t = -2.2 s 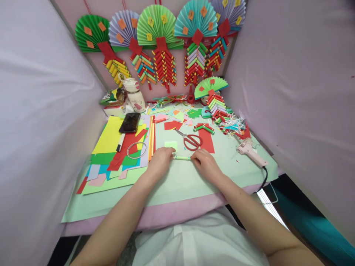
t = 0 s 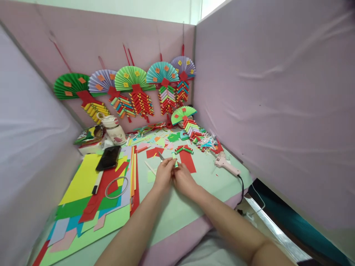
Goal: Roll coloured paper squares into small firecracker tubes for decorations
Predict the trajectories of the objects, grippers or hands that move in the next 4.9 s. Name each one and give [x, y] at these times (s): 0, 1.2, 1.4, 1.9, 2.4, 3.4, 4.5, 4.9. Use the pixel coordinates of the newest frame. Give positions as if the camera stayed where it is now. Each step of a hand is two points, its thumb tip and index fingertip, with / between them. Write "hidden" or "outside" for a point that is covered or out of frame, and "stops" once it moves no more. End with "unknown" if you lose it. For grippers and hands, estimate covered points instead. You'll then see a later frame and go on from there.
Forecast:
light green paper tube: [175, 161] [179, 162] [180, 163] [181, 162] [181, 163] [181, 163] [182, 151] [182, 151]
pink hot glue gun: [226, 164] [233, 151] [213, 159] [204, 165] [203, 166] [203, 167] [229, 167] [229, 167]
left hand: [176, 159]/[175, 161] [180, 163]/[182, 161] [180, 163]/[181, 162] [179, 163]/[180, 163] [180, 163]/[181, 163] [179, 163]/[179, 164] [179, 154]/[182, 154] [179, 153]/[180, 155]

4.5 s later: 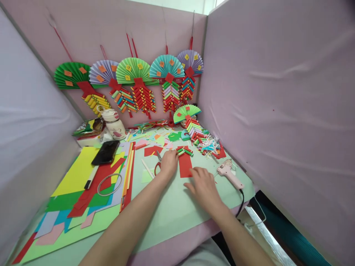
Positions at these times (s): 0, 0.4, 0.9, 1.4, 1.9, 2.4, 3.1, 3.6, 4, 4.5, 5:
light green paper square: [148, 176] [148, 176] [148, 176] [148, 176] [148, 176] [148, 176] [148, 176] [149, 178] [149, 180] [150, 168] [151, 167]
left hand: [178, 155]/[180, 156] [177, 154]/[179, 156] [177, 154]/[178, 156] [173, 153]/[172, 152] [162, 166]/[165, 166] [158, 165]/[161, 166] [143, 171]/[143, 167] [147, 178]/[145, 173] [147, 176]/[146, 175] [146, 164]/[144, 165] [147, 164]/[145, 165]
right hand: [188, 181]/[191, 170] [176, 185]/[179, 173] [176, 186]/[179, 173] [177, 185]/[179, 174] [186, 154]/[178, 152] [185, 157]/[178, 155] [171, 164]/[170, 162] [157, 169]/[158, 168] [152, 171]/[155, 169] [160, 165]/[162, 162] [184, 155]/[177, 152]

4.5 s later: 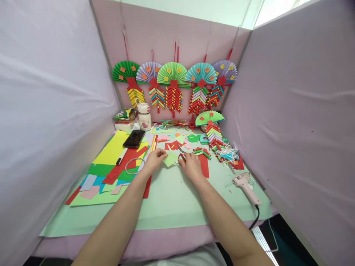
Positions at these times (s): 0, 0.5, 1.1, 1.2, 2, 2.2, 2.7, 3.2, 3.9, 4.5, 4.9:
light green paper square: [171, 159] [172, 159] [172, 159] [172, 159] [174, 158] [175, 160] [178, 160] [176, 160] [178, 162] [179, 161] [174, 157]
left hand: [169, 155]/[167, 156] [169, 155]/[167, 156] [169, 155]/[167, 156] [170, 155]/[168, 156] [173, 154]/[172, 154] [175, 157]/[174, 157] [172, 152]/[173, 154] [174, 156]/[173, 157] [178, 159]/[181, 159] [174, 156]/[175, 157] [170, 154]/[169, 154]
right hand: [180, 159]/[181, 157] [203, 156]/[196, 152] [201, 156]/[195, 155] [197, 154]/[192, 152] [184, 157]/[179, 155] [184, 155]/[181, 152] [184, 154]/[183, 157] [183, 156]/[182, 155] [182, 157]/[180, 157] [194, 152]/[192, 153] [231, 147]/[231, 145]

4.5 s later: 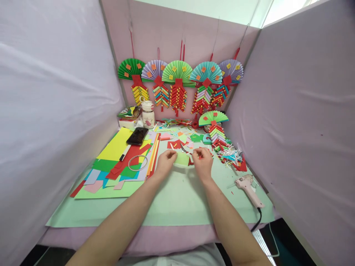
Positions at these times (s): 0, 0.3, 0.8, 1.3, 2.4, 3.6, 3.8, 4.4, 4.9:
light green paper square: [182, 160] [177, 156] [177, 156] [178, 157] [182, 163] [192, 179] [192, 178] stops
left hand: [177, 155]/[178, 155] [173, 152]/[172, 153] [173, 153]/[172, 154] [174, 153]/[173, 153] [177, 159]/[177, 160] [185, 177]/[186, 177] stops
right hand: [197, 151]/[195, 153] [235, 148]/[235, 146] [235, 148]/[233, 153] [221, 156]/[218, 152] [177, 138]/[177, 135] [166, 144]/[165, 145] [165, 142]/[164, 144] [171, 129]/[170, 131] [173, 132]/[173, 133]

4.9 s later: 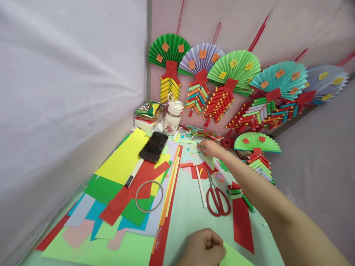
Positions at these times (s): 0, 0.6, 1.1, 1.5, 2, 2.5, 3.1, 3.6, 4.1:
light green paper square: [235, 257] [238, 265] outside outside outside outside outside [232, 253] [223, 222]
left hand: [222, 253]/[222, 248] [225, 253]/[223, 250] [225, 252]/[223, 250] [226, 253]/[225, 251] [225, 252]/[225, 252] [224, 251]/[224, 253] [225, 246]/[224, 248] [221, 233]/[221, 239] [217, 217]/[211, 214]
right hand: [200, 148]/[198, 148] [214, 154]/[213, 157] [217, 156]/[209, 155] [218, 156]/[212, 155] [219, 172]/[216, 173] [221, 168]/[218, 169] [229, 160]/[224, 159] [241, 165]/[239, 158] [245, 216]/[246, 206]

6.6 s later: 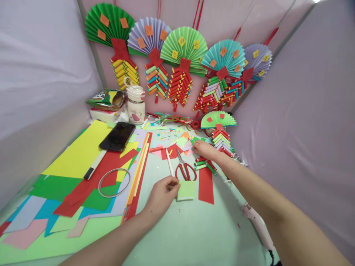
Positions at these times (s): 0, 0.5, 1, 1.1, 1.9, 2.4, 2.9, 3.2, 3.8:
light green paper square: [187, 190] [187, 191] [186, 190] [187, 190] [181, 183] [184, 188] [183, 186] [184, 185] [188, 184]
left hand: [179, 186]/[181, 186] [179, 187]/[181, 187] [180, 185]/[181, 186] [181, 184]/[181, 185] [177, 178]/[179, 176] [179, 183]/[180, 179] [178, 181]/[180, 178] [179, 181]/[181, 178] [183, 182]/[180, 182]
right hand: [195, 148]/[195, 150] [203, 148]/[204, 151] [208, 148]/[208, 149] [210, 148]/[210, 149] [205, 184]/[203, 185] [203, 187]/[201, 188] [196, 187]/[194, 176] [192, 181]/[190, 182] [192, 182]/[191, 183]

